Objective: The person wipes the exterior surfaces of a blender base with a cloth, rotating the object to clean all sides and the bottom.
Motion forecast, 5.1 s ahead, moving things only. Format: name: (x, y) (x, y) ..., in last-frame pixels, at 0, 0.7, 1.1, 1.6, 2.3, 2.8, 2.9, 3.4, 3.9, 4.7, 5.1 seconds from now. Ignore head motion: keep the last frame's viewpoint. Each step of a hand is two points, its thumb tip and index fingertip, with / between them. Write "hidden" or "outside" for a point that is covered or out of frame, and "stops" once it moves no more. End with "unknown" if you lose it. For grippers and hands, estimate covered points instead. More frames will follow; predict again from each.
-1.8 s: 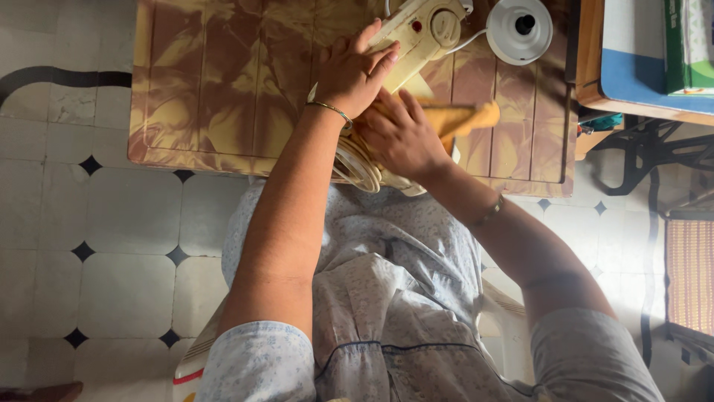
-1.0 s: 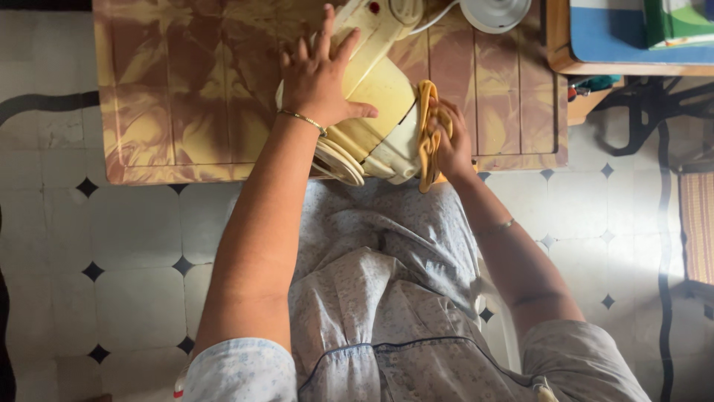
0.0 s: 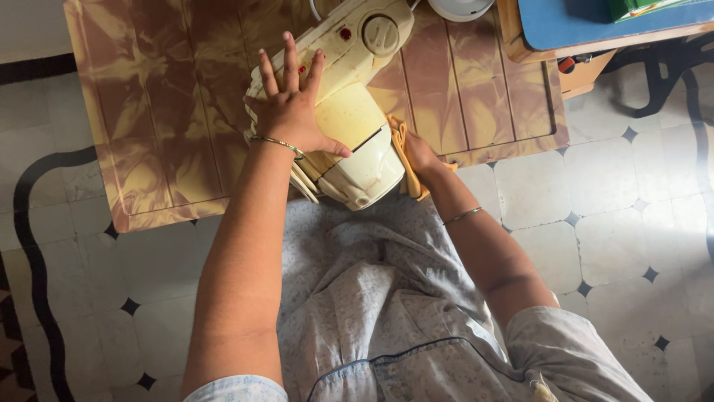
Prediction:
cream blender base: (335, 106) (337, 102) (339, 104) (335, 101) (333, 106) (340, 110) stops
orange cloth: (408, 159) (385, 124) (400, 130) (373, 124) (378, 130) (393, 126) (392, 127) (376, 133) (379, 147) (365, 125) (361, 128)
left hand: (344, 162)/(318, 51) (348, 160)/(320, 49) (350, 162)/(323, 52) (348, 161)/(322, 51) (348, 162)/(323, 53) (361, 153)/(325, 68) (364, 154)/(310, 71) (323, 173)/(321, 81) (305, 138)/(305, 78) (337, 182)/(288, 131) (341, 181)/(288, 130)
right hand: (394, 124)/(380, 129) (379, 96)/(370, 81) (388, 94)/(374, 91) (361, 116)/(354, 95) (366, 116)/(364, 91) (392, 109)/(382, 88) (388, 106)/(379, 88) (364, 116)/(359, 94) (343, 167)/(333, 150) (324, 155)/(310, 131) (327, 160)/(309, 142)

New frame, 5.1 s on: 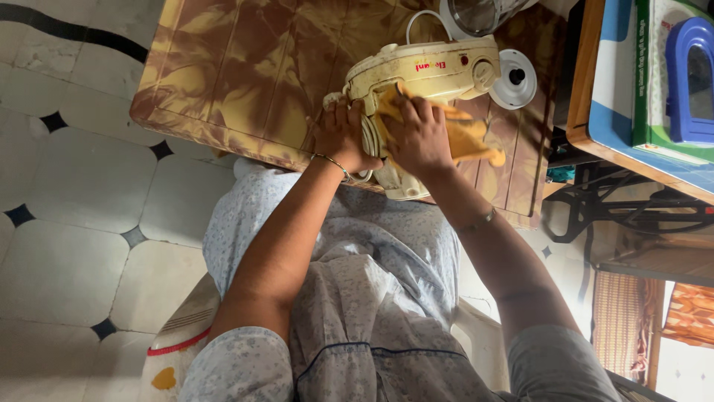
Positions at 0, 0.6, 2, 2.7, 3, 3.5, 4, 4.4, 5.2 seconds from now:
orange cloth: (435, 128) (446, 157) (453, 172) (453, 164) (472, 131) (453, 94) (459, 90) (480, 75) (470, 72)
left hand: (378, 167)/(354, 100) (380, 170)/(358, 97) (384, 165)/(361, 100) (389, 169)/(363, 104) (381, 172)/(358, 110) (380, 175)/(356, 109) (427, 57)/(420, 36) (424, 59)/(423, 35) (424, 63)/(419, 35)
right hand: (389, 140)/(384, 117) (397, 185)/(388, 168) (417, 185)/(414, 171) (400, 171)/(399, 160) (497, 94)/(493, 85) (449, 100)/(455, 77) (445, 104)/(444, 79) (467, 39)/(472, 23) (450, 60)/(451, 34)

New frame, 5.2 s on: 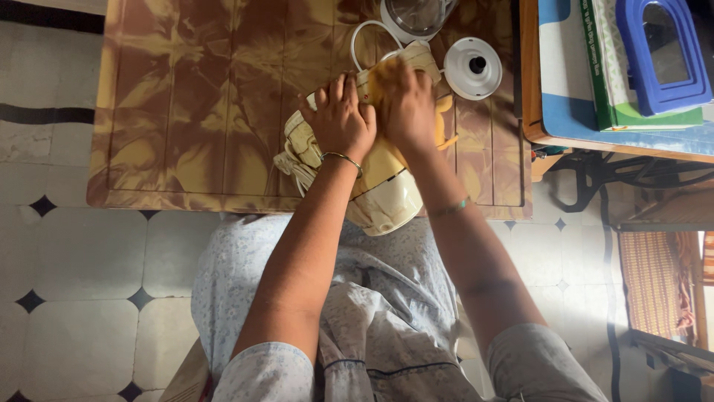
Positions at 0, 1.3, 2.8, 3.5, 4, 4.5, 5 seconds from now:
orange cloth: (407, 103) (428, 93) (424, 107) (425, 119) (423, 132) (443, 83) (427, 126)
right hand: (385, 96)/(379, 72) (432, 55)/(424, 46) (406, 114)/(415, 83) (418, 106)/(422, 98) (425, 113)/(427, 102) (385, 76)/(381, 59) (437, 51)/(428, 47)

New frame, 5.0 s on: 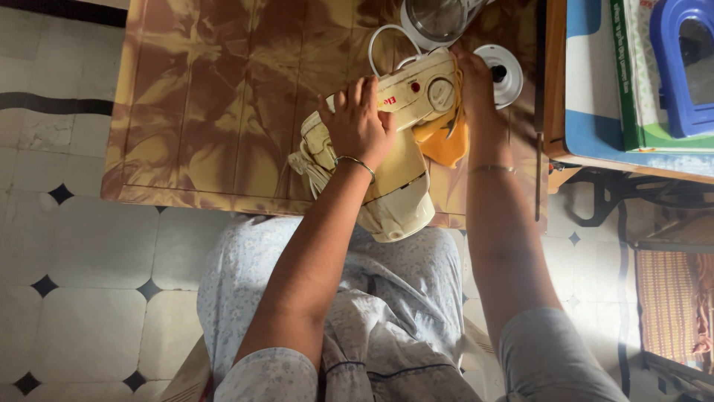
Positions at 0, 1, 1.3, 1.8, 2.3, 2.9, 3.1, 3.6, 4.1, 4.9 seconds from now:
cream blender base: (376, 143) (375, 142) (375, 147) (372, 145) (379, 155) (385, 155) (385, 155) (384, 150) stops
orange cloth: (446, 132) (415, 134) (418, 130) (439, 110) (409, 154) (350, 116) (365, 120) (342, 89) (359, 133) (351, 140)
left hand: (381, 112)/(371, 77) (376, 110)/(367, 79) (379, 108)/(373, 79) (379, 107)/(371, 79) (384, 118)/(370, 81) (338, 145)/(344, 100) (413, 148)/(407, 118) (364, 95)/(347, 67) (402, 147)/(397, 117) (381, 157)/(371, 121)
right hand: (460, 57)/(450, 52) (391, 167)/(400, 135) (394, 159)/(392, 147) (388, 103)/(385, 82) (408, 176)/(397, 157) (397, 143)/(403, 117) (397, 149)/(404, 123) (391, 145)/(395, 118) (395, 146)/(403, 117) (398, 147)/(395, 118)

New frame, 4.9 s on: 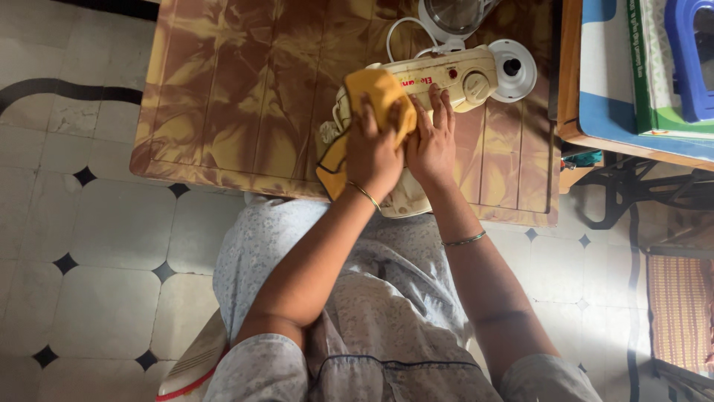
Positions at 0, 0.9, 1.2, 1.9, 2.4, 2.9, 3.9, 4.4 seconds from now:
cream blender base: (404, 125) (411, 119) (382, 143) (383, 160) (383, 156) (375, 150) (370, 147) (368, 150)
orange cloth: (368, 117) (388, 80) (352, 103) (363, 130) (385, 111) (342, 115) (355, 104) (321, 117)
left hand: (398, 136)/(390, 98) (420, 104)/(411, 56) (397, 126)/(382, 77) (412, 161)/(417, 141) (436, 141)/(440, 110) (388, 141)/(390, 113) (408, 124)/(407, 99) (350, 142)/(352, 110)
right hand: (416, 126)/(414, 96) (410, 167)/(451, 132) (388, 196)/(421, 158) (346, 223)/(374, 167) (351, 215)/(375, 160) (351, 218)/(367, 157) stops

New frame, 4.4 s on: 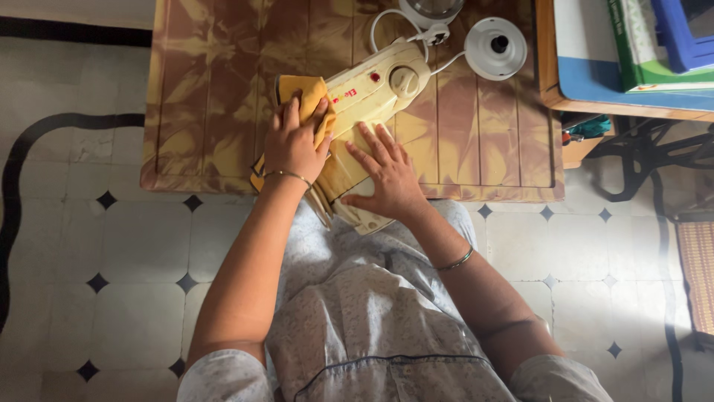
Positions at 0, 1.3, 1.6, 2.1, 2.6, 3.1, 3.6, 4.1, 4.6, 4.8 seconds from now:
left hand: (332, 132)/(328, 101) (329, 133)/(321, 95) (331, 134)/(321, 97) (338, 130)/(335, 96) (356, 113)/(350, 87) stops

